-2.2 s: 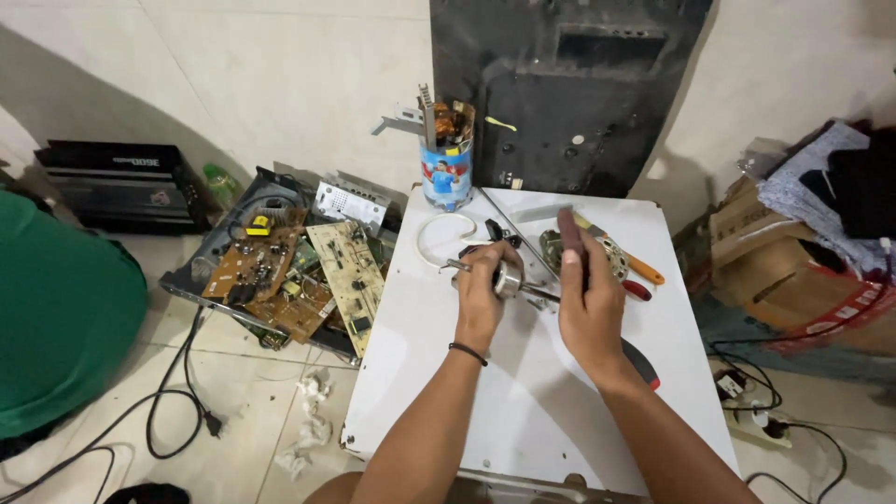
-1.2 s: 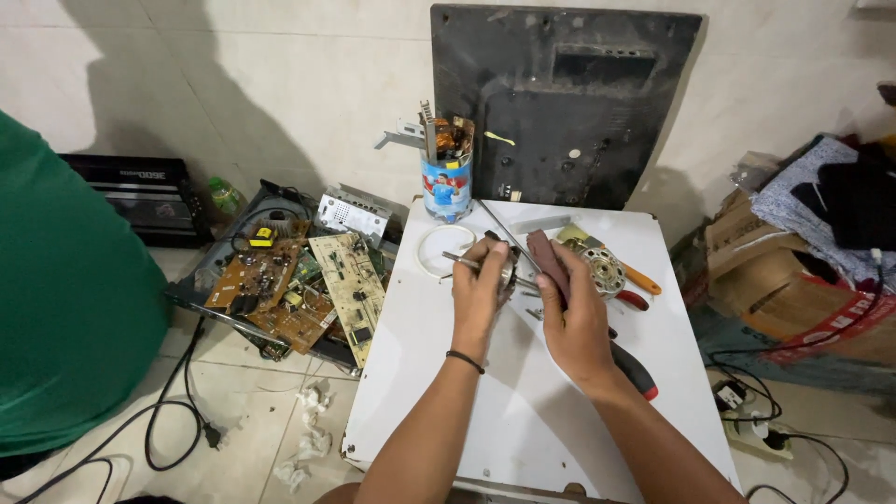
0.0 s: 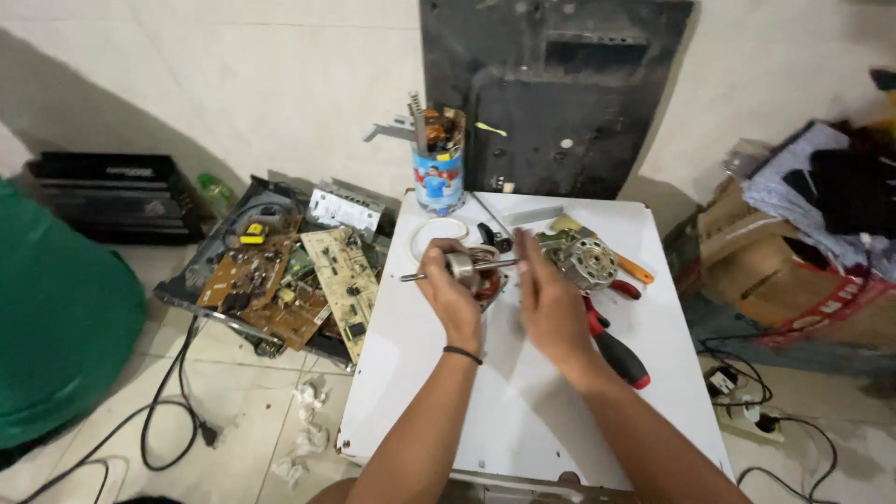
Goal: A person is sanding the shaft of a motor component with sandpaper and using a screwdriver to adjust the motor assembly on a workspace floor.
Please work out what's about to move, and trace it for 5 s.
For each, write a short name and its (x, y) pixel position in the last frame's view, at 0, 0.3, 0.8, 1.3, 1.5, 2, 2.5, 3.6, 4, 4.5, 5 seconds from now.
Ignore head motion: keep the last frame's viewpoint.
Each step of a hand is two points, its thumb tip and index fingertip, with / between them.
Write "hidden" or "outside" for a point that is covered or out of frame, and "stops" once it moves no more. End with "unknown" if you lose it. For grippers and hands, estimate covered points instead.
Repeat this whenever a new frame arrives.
metal motor rotor with shaft: (461, 269) (457, 264) (505, 262) (543, 287) (524, 277) (520, 263) (520, 260) (525, 263) (529, 263) (525, 264) (522, 261)
folded brown sandpaper: (522, 255) (553, 272) (560, 272) (591, 244) (577, 236) (557, 247) (562, 241) (553, 243) (554, 243) (552, 242) (566, 239)
left hand: (440, 247)/(471, 257) (424, 241)/(459, 250) (491, 237)/(515, 242) (541, 277)/(539, 269) (550, 293)/(541, 267) (534, 284)/(524, 231) (533, 284)/(525, 232) (539, 281)/(536, 236) (541, 279)/(537, 235) (537, 283)/(532, 241) (533, 280)/(528, 236)
right hand: (525, 274)/(528, 239) (558, 258)/(550, 232) (572, 250)/(557, 238) (607, 237)/(593, 240) (586, 239)/(572, 233) (528, 281)/(535, 255) (532, 273)/(533, 251) (537, 268)/(538, 250) (546, 265)/(543, 250) (540, 275)/(541, 254) (547, 268)/(550, 249)

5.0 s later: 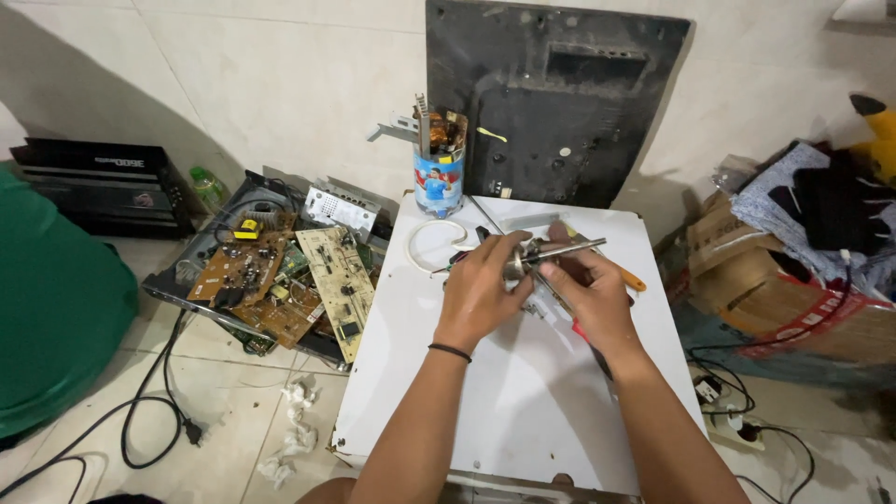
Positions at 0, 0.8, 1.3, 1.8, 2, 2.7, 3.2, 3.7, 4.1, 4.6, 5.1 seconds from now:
metal motor rotor with shaft: (517, 260) (521, 261) (508, 254) (485, 249) (483, 249) (501, 256) (515, 266) (502, 259) (483, 247) (482, 248) (508, 277)
folded brown sandpaper: (560, 239) (557, 241) (604, 228) (556, 255) (535, 274) (563, 245) (559, 241) (606, 227) (555, 248) (548, 252) (570, 240)
black star-shaped plastic spacer: hidden hidden hidden hidden hidden hidden (530, 265) (587, 242) (528, 280) (503, 325) (503, 325)
left hand: (527, 279)/(524, 235) (531, 280)/(528, 241) (518, 273)/(514, 236) (498, 257)/(490, 229) (498, 255)/(489, 228) (517, 267)/(511, 230) (527, 281)/(528, 241) (516, 270)/(514, 235) (507, 246)/(490, 217) (511, 240)/(494, 222) (534, 292)/(522, 275)
right hand: (541, 268)/(544, 249) (541, 269)/(543, 260) (591, 245)/(589, 237) (544, 279)/(537, 270) (528, 307)/(524, 300) (532, 275)/(533, 262) (526, 286)/(535, 263) (577, 252)/(575, 238) (522, 294)/(531, 268) (534, 270)/(542, 237) (559, 251)/(568, 248)

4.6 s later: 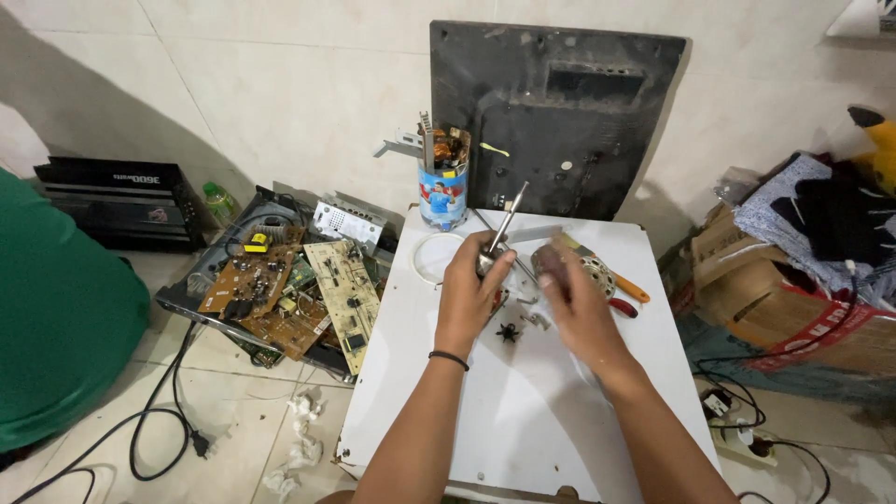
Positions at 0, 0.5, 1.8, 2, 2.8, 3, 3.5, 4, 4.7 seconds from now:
metal motor rotor with shaft: (487, 260) (513, 289) (518, 282) (517, 285) (509, 290) stops
folded brown sandpaper: (552, 265) (573, 253) (549, 270) (576, 257) (520, 282) (518, 279) (516, 285) (539, 276) (554, 270)
left hand: (515, 253)/(499, 236) (538, 304)/(527, 287) (520, 293)/(512, 256) (512, 291)/(508, 250) (529, 307)/(511, 269) (527, 310)/(511, 279) (528, 314)/(518, 291) (533, 312)/(518, 286) (528, 309)/(512, 284)
right hand: (538, 282)/(546, 250) (562, 264)/(571, 261) (556, 272)/(565, 275) (563, 270)/(571, 261) (537, 285)/(539, 282) (548, 280)/(546, 279) (541, 288)/(541, 287) (542, 284)/(544, 283) (543, 278)/(544, 279)

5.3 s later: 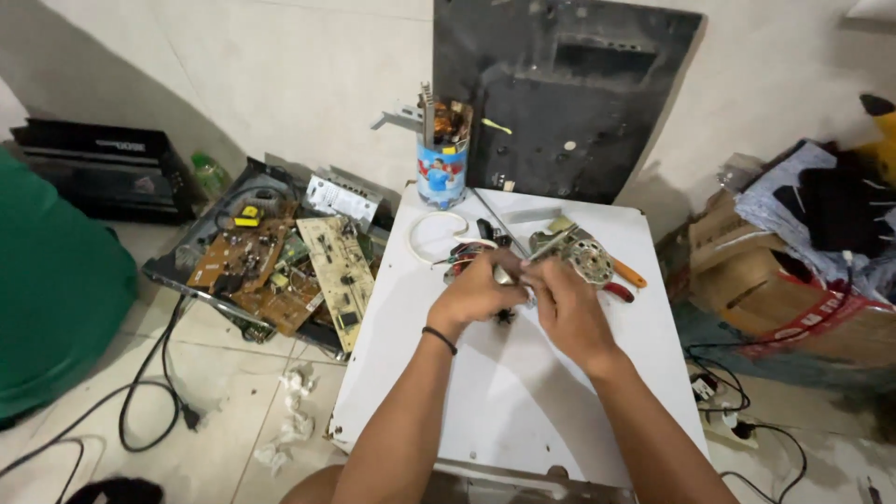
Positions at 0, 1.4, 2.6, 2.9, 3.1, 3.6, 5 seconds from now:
metal motor rotor with shaft: (505, 274) (510, 277) (508, 263) (500, 265) (505, 268) (501, 271) (532, 281)
folded brown sandpaper: (511, 263) (514, 262) (525, 259) (559, 239) (538, 258) (564, 244) (609, 250)
left hand: (532, 299)/(518, 278) (533, 299)/(522, 271) (505, 270)/(503, 238) (503, 272)/(497, 240) (504, 270)/(495, 238) (503, 276)/(496, 243) (552, 304)/(534, 276)
right hand: (543, 275)/(543, 269) (544, 270)/(547, 268) (533, 263)/(539, 267) (540, 253)/(549, 257) (533, 262)/(538, 259) (557, 260)/(560, 259) (574, 246)/(580, 262)

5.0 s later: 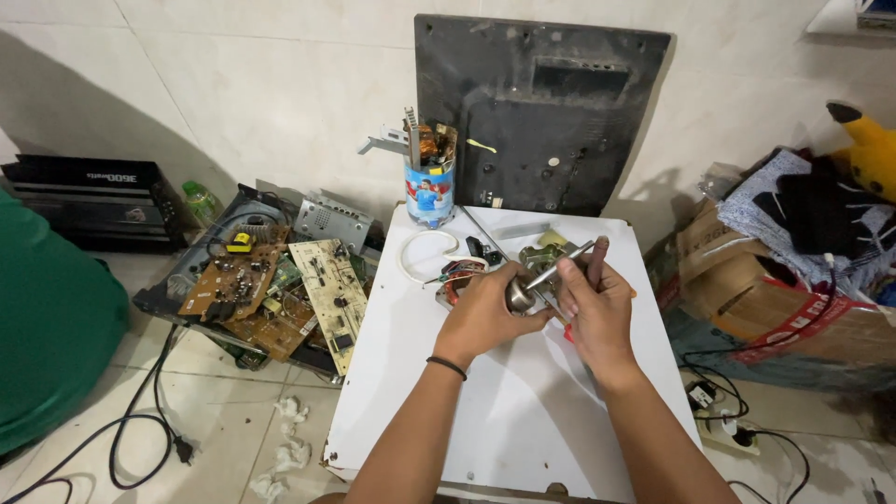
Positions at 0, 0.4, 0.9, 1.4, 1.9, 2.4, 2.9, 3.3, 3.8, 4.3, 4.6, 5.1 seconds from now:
metal motor rotor with shaft: (522, 294) (510, 290) (510, 290) (507, 281) (506, 284) (504, 289) (500, 293) (505, 291) (504, 286) (502, 285) (507, 288) (507, 290)
folded brown sandpaper: (598, 260) (595, 265) (517, 279) (514, 274) (514, 275) (512, 277) (534, 270) (530, 273) (525, 276) (532, 270) (579, 257) (559, 269)
left hand: (544, 317)/(525, 288) (527, 305)/(512, 284) (524, 297)/(506, 274) (508, 287)/(495, 250) (513, 288)/(495, 252) (523, 302)/(500, 266) (524, 312)/(503, 287) (525, 311)/(507, 284) (508, 293)/(496, 269) (507, 286)/(490, 252) (516, 301)/(498, 246) (525, 306)/(508, 252)
right hand: (563, 257)/(570, 273) (607, 257)/(588, 238) (524, 280)/(523, 264) (519, 278)/(522, 272) (525, 278)/(526, 272) (531, 280)/(530, 271) (533, 282)/(532, 271) (552, 270)/(547, 273) (538, 277)/(537, 271) (532, 278)/(532, 267) (552, 271)/(550, 262) (554, 261)/(556, 256)

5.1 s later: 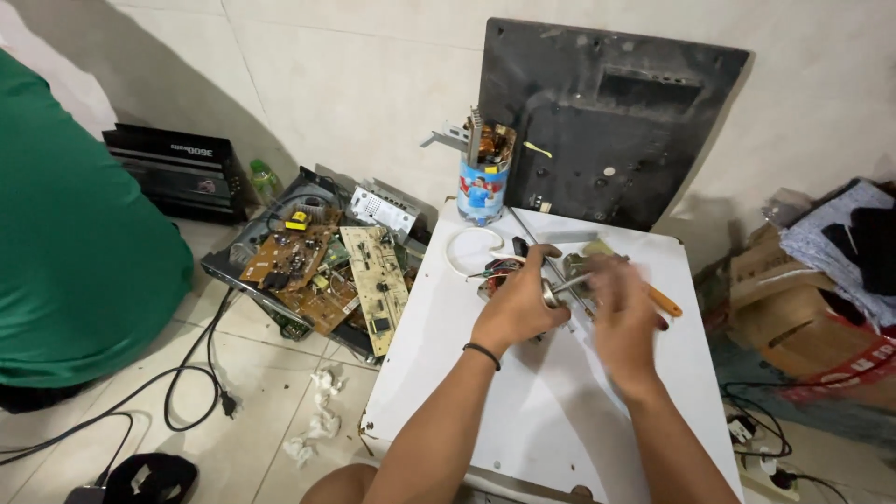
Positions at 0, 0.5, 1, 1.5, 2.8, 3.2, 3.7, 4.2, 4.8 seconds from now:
metal motor rotor with shaft: (549, 293) (566, 285) (555, 309) (529, 313) (525, 298) (539, 252) (532, 273) (535, 288) (536, 308)
folded brown sandpaper: (605, 277) (652, 269) (624, 281) (592, 366) (610, 296) (596, 228) (598, 255) (597, 263) (609, 260)
left hand: (566, 310)/(553, 255) (572, 311)/(569, 258) (569, 326)/(556, 283) (545, 315)/(527, 293) (550, 303)/(531, 279) (544, 225)/(556, 254) (529, 236)/(549, 272) (523, 244)/(556, 283) (549, 277)/(549, 302)
right hand: (601, 268)/(603, 264) (648, 275)/(668, 252) (621, 287)/(632, 256) (597, 381)/(598, 354) (590, 304)/(606, 285) (600, 230)/(589, 222) (611, 250)/(586, 251) (585, 257)/(581, 250) (595, 262)/(591, 258)

